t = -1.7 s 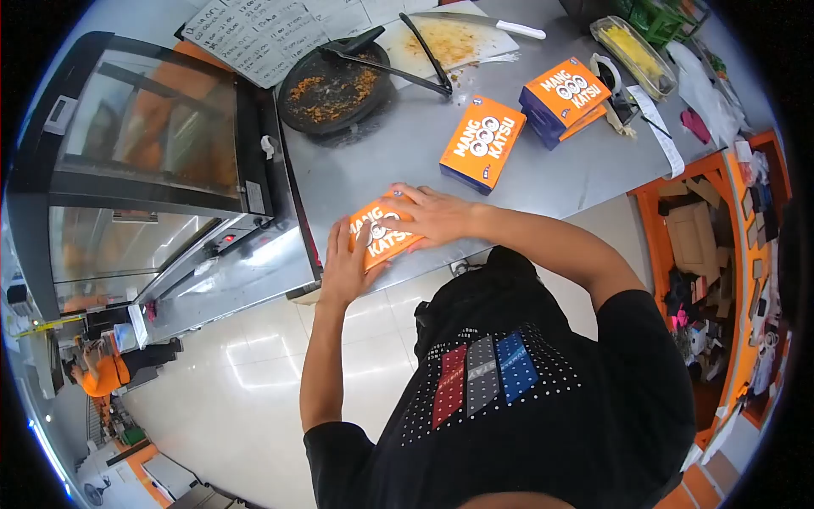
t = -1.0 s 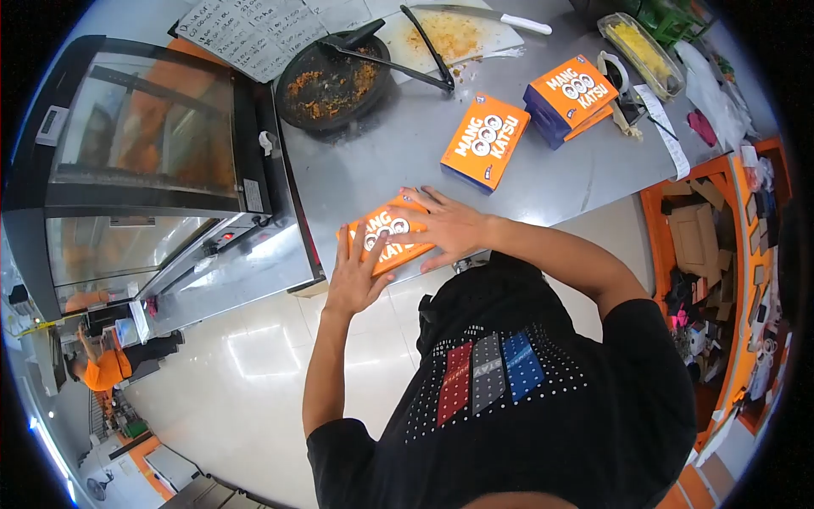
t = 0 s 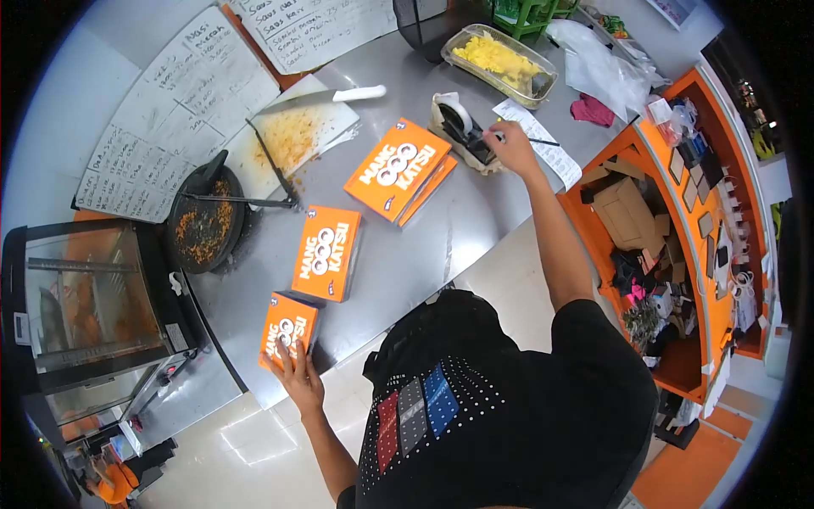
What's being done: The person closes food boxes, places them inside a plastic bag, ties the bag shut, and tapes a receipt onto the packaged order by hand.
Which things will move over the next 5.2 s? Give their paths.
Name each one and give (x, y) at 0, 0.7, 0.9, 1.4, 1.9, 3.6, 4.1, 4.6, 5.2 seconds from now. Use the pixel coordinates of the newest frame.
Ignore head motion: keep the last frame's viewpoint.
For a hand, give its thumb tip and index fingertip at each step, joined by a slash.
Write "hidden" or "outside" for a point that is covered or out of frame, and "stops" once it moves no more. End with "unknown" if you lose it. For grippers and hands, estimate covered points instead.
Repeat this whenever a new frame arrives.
large clear plastic bag: hidden hidden hidden hidden hidden (616, 67) (599, 68) (607, 75) (619, 72)
piece of clear tape: hidden (494, 148) (492, 148) (411, 273) (308, 341) hidden hidden hidden hidden
right hand: (483, 132)/(490, 127) (499, 158)/(500, 161) (496, 155)/(499, 154) (397, 272)/(395, 269) (309, 343)/(316, 335) unknown

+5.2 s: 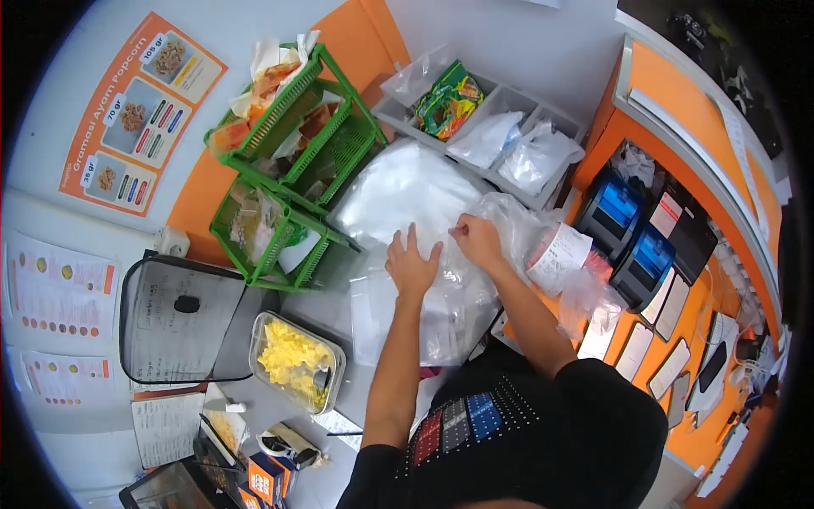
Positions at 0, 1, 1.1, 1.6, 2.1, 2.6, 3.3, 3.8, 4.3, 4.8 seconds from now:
large clear plastic bag: (452, 242) (436, 241) (437, 240) (442, 245) (470, 230) (592, 287) (493, 320) outside outside outside
left hand: (438, 246)/(411, 226) (411, 229)/(406, 229) (412, 230)/(406, 230) (409, 231)/(403, 227) (475, 239)/(456, 229) (478, 241)/(462, 227) (356, 327)/(413, 300) outside outside outside
right hand: (451, 232)/(460, 227) (447, 245)/(445, 234) (446, 242)/(444, 233) (459, 233)/(461, 232) (477, 217)/(482, 224) (730, 265)/(720, 234) (624, 263)/(641, 227) (503, 417)/(510, 404) (310, 505)/(308, 500) outside

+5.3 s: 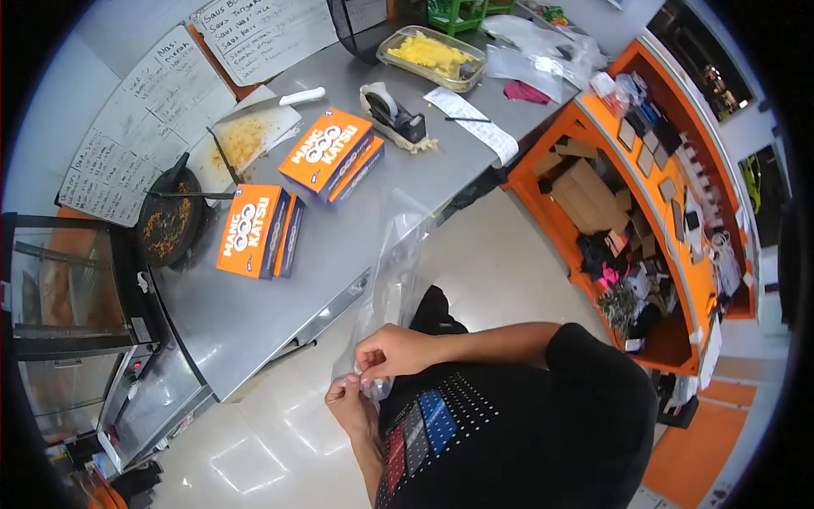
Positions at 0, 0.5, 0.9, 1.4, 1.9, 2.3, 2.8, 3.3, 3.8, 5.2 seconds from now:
large clear plastic bag: (388, 293) (374, 379) (348, 399) (371, 409) (347, 418) (337, 438) (336, 418) (327, 431) (335, 431) (306, 394)
left hand: (351, 373)/(354, 382) (361, 407)/(352, 432) (296, 437)/(299, 446) (335, 422)/(340, 424) (298, 435)/(303, 434) (337, 447)/(327, 439) (311, 443)/(306, 435) (296, 451)/(283, 441) (323, 467)/(286, 446) (276, 425)/(244, 420)
right hand: (368, 385)/(368, 371) (370, 404)/(372, 405) (386, 349)/(386, 349) (388, 375)/(389, 369) (389, 410)/(369, 378) (347, 446)/(312, 427) (370, 379)/(363, 366) (372, 416)/(343, 388) (334, 377)/(325, 372) (333, 347)/(326, 331)

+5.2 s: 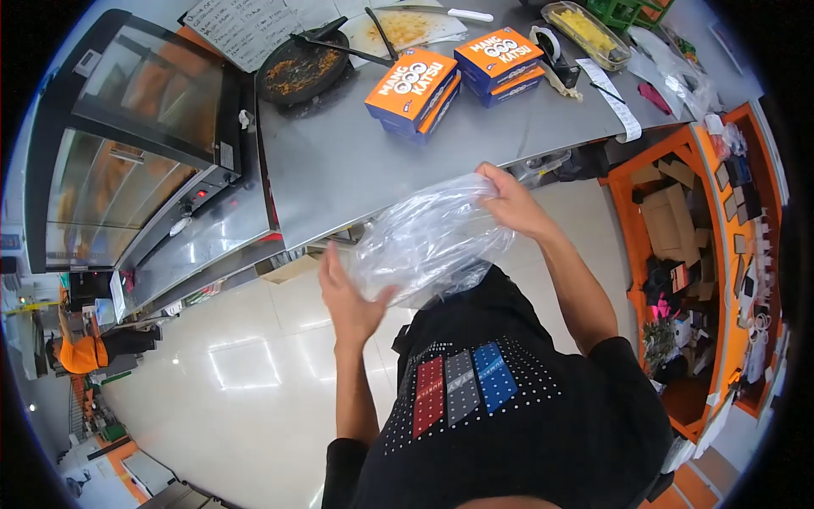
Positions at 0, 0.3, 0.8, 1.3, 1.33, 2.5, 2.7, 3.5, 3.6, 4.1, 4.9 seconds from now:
orange Mang Katsu food box: (411, 88) (411, 88) (411, 88) (411, 88) (411, 88) (298, 174) (335, 192) (362, 153) stops
orange Mang Katsu food box: (430, 118) (430, 118) (430, 118) (430, 118) (430, 118) (430, 118) (430, 118) (430, 118) (430, 101) (399, 57) (310, 180)
large clear plastic bag: (426, 239) (411, 216) (424, 167) (397, 183) (394, 181) (354, 159) (319, 165) (322, 180) (327, 178) (321, 175) (330, 174)
left hand: (371, 268)/(341, 245) (358, 220)/(366, 191) (347, 197)/(340, 171) (331, 209)/(329, 194) (331, 209)/(326, 194) (308, 213)/(298, 184) (288, 208)/(286, 184) (296, 212)/(271, 185) (297, 220)/(273, 187) (292, 217)/(270, 183) (289, 232)/(272, 191)
right hand: (472, 204)/(471, 186) (460, 193)/(440, 162) (496, 148)/(477, 122) (475, 179)/(463, 157) (472, 178)/(459, 156) (296, 193)/(277, 137) (328, 210)/(308, 167) (355, 156)/(352, 119) (404, 116)/(380, 88) (368, 70)/(369, 13) (284, 186)/(298, 148)

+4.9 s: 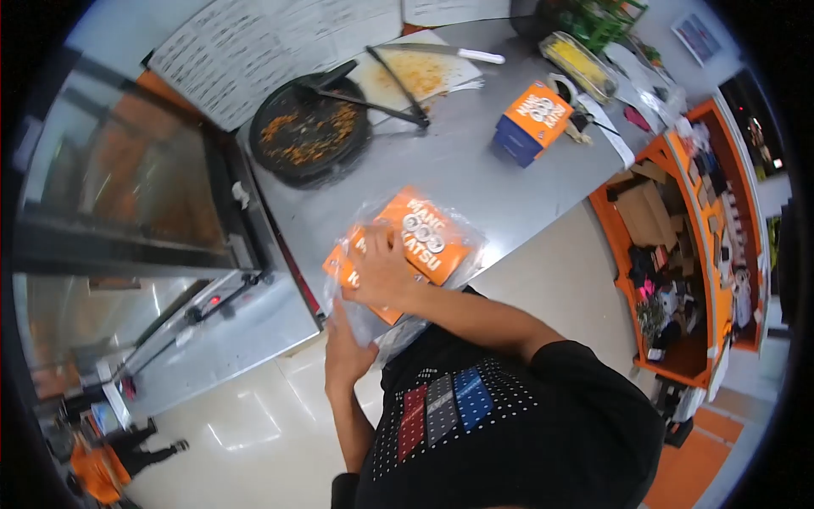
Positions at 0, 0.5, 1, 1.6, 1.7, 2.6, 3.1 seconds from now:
orange Mang Katsu food box: (535, 115) (532, 116) (491, 160) (411, 225) (411, 219) (443, 226) (443, 226)
orange Mang Katsu food box: (518, 144) (518, 144) (518, 144) (518, 144) (518, 144) (520, 139) (446, 234)
large clear plastic bag: (401, 270) (409, 262) (405, 258) (382, 269) (391, 265) (435, 259) (366, 288)
left hand: (369, 343)/(331, 298) (379, 361)/(358, 312) (357, 339)/(335, 293) (330, 334)/(291, 294) (341, 333)/(304, 288) (332, 327)/(325, 329) (331, 311)/(289, 256)
right hand: (345, 290)/(352, 242) (552, 137)/(513, 93) (519, 197)/(473, 117) (391, 249)/(407, 177) (392, 246)/(410, 173) (547, 139)/(510, 108) (493, 241)/(432, 172)

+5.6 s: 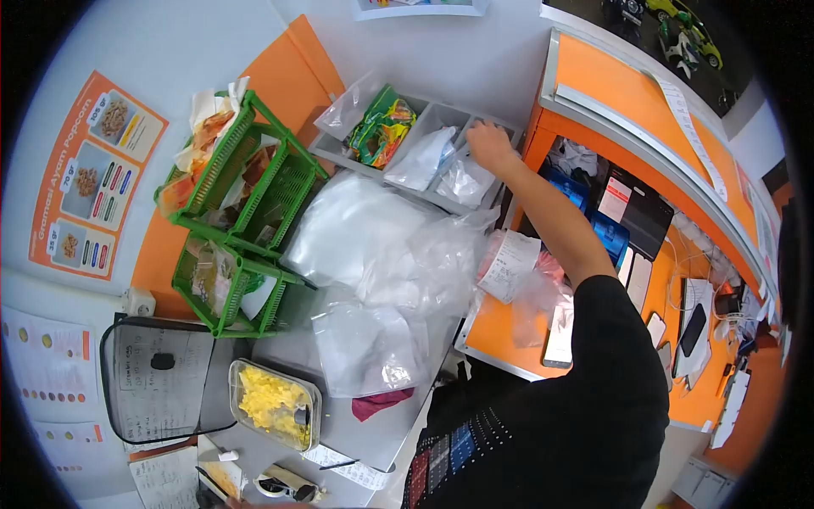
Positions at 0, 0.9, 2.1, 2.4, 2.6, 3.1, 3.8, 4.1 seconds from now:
small clear plastic bag: (467, 176) (477, 163) (454, 183) (453, 198) (456, 203) (455, 206) (456, 198) (458, 194)
left hand: outside/(206, 505) (295, 402)/(292, 398) (433, 205)/(441, 212) (437, 199)/(446, 207) (437, 211)/(445, 219) (447, 210)/(447, 224) stops
right hand: (470, 140)/(471, 135) (469, 201)/(467, 182) (460, 186)/(470, 178) (464, 211)/(474, 203) (469, 206)/(477, 198) (467, 204)/(469, 190) (460, 222)/(456, 214) (459, 227)/(452, 219)

